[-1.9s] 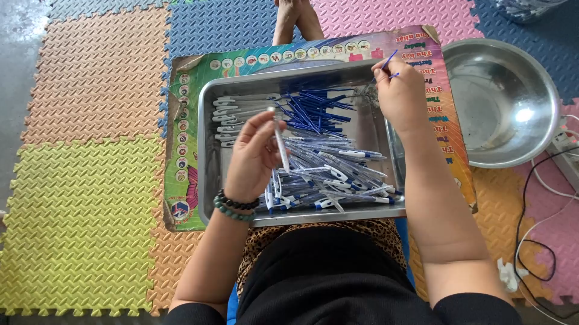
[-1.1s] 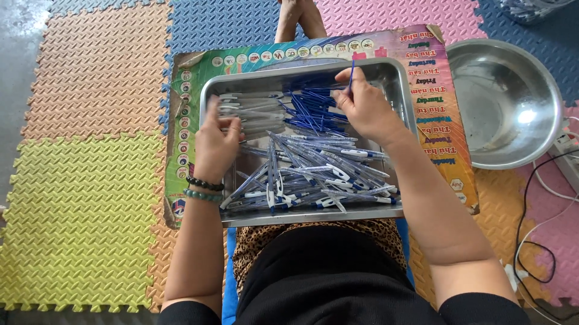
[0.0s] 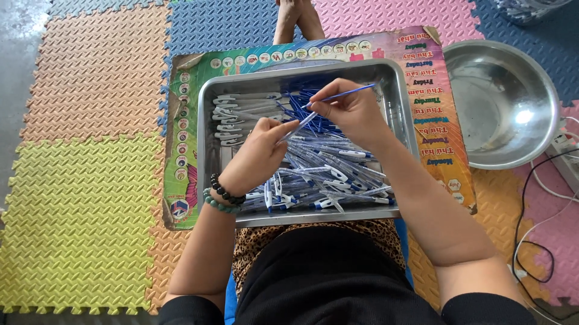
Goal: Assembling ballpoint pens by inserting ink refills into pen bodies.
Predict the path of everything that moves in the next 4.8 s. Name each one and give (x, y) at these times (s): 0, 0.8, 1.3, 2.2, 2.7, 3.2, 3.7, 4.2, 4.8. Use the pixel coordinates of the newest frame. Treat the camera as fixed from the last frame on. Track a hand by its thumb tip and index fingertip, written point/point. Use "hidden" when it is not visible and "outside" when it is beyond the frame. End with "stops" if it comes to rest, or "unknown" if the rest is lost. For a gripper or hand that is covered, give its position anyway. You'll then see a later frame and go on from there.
clear pen barrel with white clip: (291, 133) (300, 133) (300, 137) (301, 140) (310, 158) (306, 170) (298, 159) (298, 159) (269, 142)
blue ink refill: (344, 94) (334, 112) (332, 118) (334, 123) (346, 105) (384, 79) (309, 97) hidden hidden
blue ink refill: hidden hidden hidden hidden hidden (333, 106) (324, 102) (316, 103) (314, 109)
left hand: (282, 146)/(300, 123) (292, 124)/(291, 99) (300, 137)/(291, 102) (302, 136)/(293, 105) (311, 155)/(314, 126) (308, 166)/(318, 128) (297, 149)/(300, 114) (296, 142)/(305, 126) (279, 124)/(287, 123)
right hand: (313, 108)/(314, 101) (302, 125)/(305, 116) (301, 130)/(307, 124) (302, 125)/(310, 124) (311, 107)/(314, 113) (355, 64)/(349, 68) (312, 107)/(322, 81) (315, 101)/(312, 110) (314, 106)/(311, 115)

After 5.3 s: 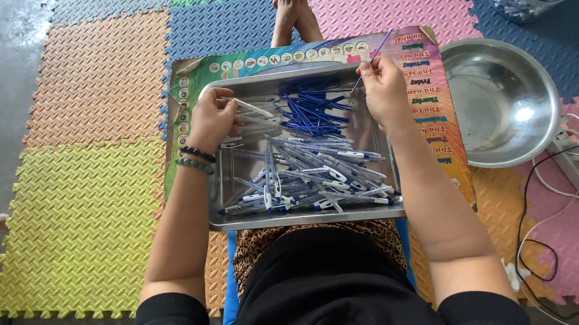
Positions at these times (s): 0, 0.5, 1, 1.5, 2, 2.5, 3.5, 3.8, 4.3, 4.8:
clear pen barrel with white clip: hidden hidden hidden (325, 172) (298, 137) (297, 137) (313, 162) (309, 164) (293, 144) (281, 150)
blue ink refill: (372, 60) (363, 62) (346, 66) (359, 62) (334, 106) (328, 122) (356, 96) (360, 91) (330, 117) (348, 99)
left hand: (234, 104)/(232, 96) (295, 140)/(300, 137) (310, 181)/(312, 156) (314, 177)/(322, 173) (297, 130)/(288, 103) (298, 132)/(286, 105) (316, 156)/(316, 127) (311, 157)/(309, 121) (292, 129)/(301, 118) (285, 132)/(298, 116)
right hand: (364, 64)/(361, 71) (353, 68)/(351, 74) (338, 74)/(332, 81) (348, 67)/(342, 73) (301, 122)/(310, 115) (298, 129)/(307, 125) (324, 84)/(318, 94) (330, 82)/(332, 90) (306, 107)/(301, 129) (327, 86)/(318, 97)

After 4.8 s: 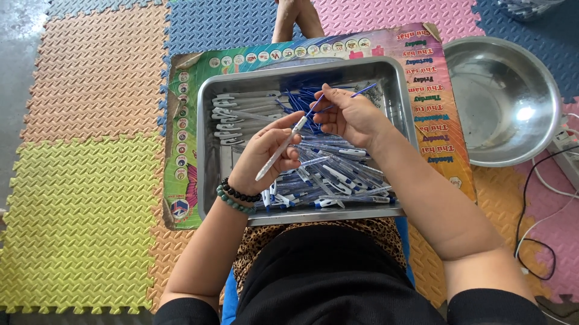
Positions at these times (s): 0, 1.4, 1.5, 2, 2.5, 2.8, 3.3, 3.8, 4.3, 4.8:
clear pen barrel with white clip: (281, 149) (283, 152) (281, 152) (252, 91) (248, 107) (246, 104) hidden hidden hidden hidden
clear pen barrel with white clip: (303, 165) (303, 165) (303, 165) (303, 165) (303, 165) (303, 165) (312, 148) (308, 131) (294, 127) (297, 132)
blue ink refill: (348, 97) hidden hidden (320, 116) (320, 116) (320, 116) (320, 116) (320, 116) hidden hidden
blue ink refill: (314, 107) (312, 102) (316, 100) (371, 61) (371, 63) (374, 59) (368, 57) (376, 63) (337, 101) (331, 114)
left hand: (285, 131)/(298, 114) (285, 132)/(296, 114) (283, 132)/(296, 116) (228, 97)/(229, 84) (242, 108)/(244, 98) (291, 149)/(294, 149) (299, 158)/(301, 153) (301, 138)/(298, 110) (298, 128)/(288, 95) (302, 133)/(293, 104)
right hand: (328, 84)/(318, 95) (314, 101)/(306, 105) (317, 97)/(310, 102) (360, 67)/(363, 69) (366, 68)/(364, 68) (364, 63)/(363, 64) (354, 65)/(354, 62) (345, 79)/(345, 77) (308, 116)/(313, 110) (300, 124)/(309, 119)

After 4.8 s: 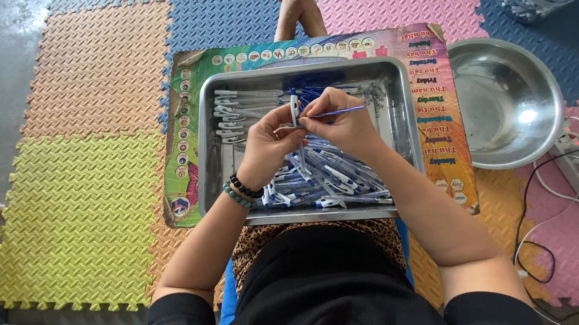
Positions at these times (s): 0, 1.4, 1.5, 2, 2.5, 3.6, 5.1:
clear pen barrel with white clip: (299, 131) (301, 140) (304, 144) (308, 154) (307, 151) (280, 153) hidden
blue ink refill: (333, 113) (305, 94) hidden hidden hidden hidden hidden
blue ink refill: hidden hidden hidden (319, 106) (322, 103) (319, 106) (375, 63)
left hand: (304, 132)/(294, 102) (309, 139)/(303, 112) (310, 141)/(305, 114) (313, 153)/(314, 129) (308, 142)/(298, 105) (288, 131)/(296, 117) (249, 145)/(257, 141)
right hand: (301, 123)/(311, 118) (316, 107)/(321, 96) (315, 105)/(320, 98) (324, 86)/(316, 92) (319, 96)/(319, 88) (324, 95)/(317, 102) (368, 61)/(367, 67)

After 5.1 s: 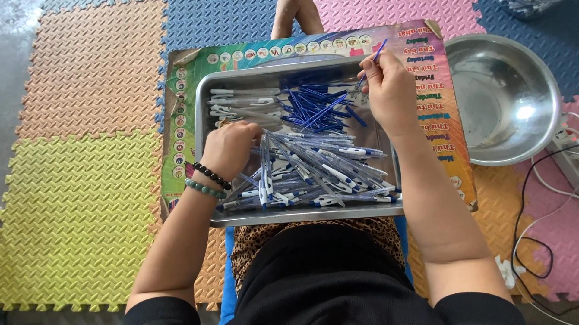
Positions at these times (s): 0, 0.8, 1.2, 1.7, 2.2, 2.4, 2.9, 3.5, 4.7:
clear pen barrel with white clip: hidden hidden hidden (348, 147) (306, 111) (302, 117) (303, 118) (301, 118) (307, 131)
blue ink refill: (372, 63) (357, 72) (351, 75) (359, 69) (380, 62) (355, 83) (336, 107) (331, 112) hidden
left hand: (247, 145)/(255, 141) (281, 143)/(284, 142) (314, 153)/(311, 146) (333, 153)/(335, 152) (309, 116)/(312, 96) (300, 117)/(300, 95) (302, 117)/(298, 97) (302, 118)/(295, 98) (307, 129)/(307, 108)
right hand: (365, 61)/(364, 67) (348, 71)/(347, 76) (344, 74)/(343, 78) (353, 66)/(348, 73) (346, 72)/(353, 67) (324, 90)/(330, 87) (304, 114)/(313, 111) (306, 115)/(314, 112) (322, 83)/(318, 99)

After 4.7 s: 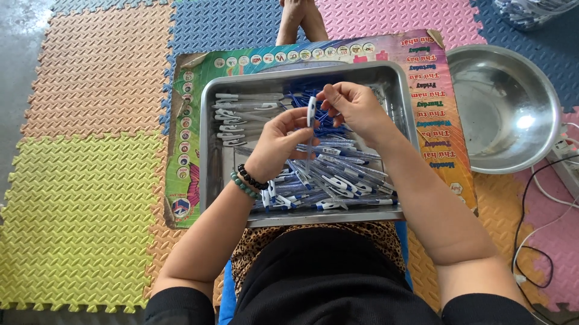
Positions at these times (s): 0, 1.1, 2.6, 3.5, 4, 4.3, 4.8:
clear pen barrel with white clip: (310, 132) (313, 141) (313, 142) (313, 147) (298, 144) (299, 133) (290, 143)
blue ink refill: hidden hidden hidden (335, 98) (323, 106) (313, 114) (323, 103)
left hand: (310, 130)/(310, 109) (315, 138)/(318, 115) (314, 139)/(321, 117) (313, 144)/(322, 130) (298, 125)/(305, 106) (299, 118)/(307, 114) (297, 123)/(303, 117)
right hand: (326, 85)/(321, 100) (326, 94)/(329, 102) (328, 95)/(325, 83) (350, 78)/(346, 61) (327, 93)/(322, 81) (317, 100)/(303, 106) (327, 92)/(315, 89)

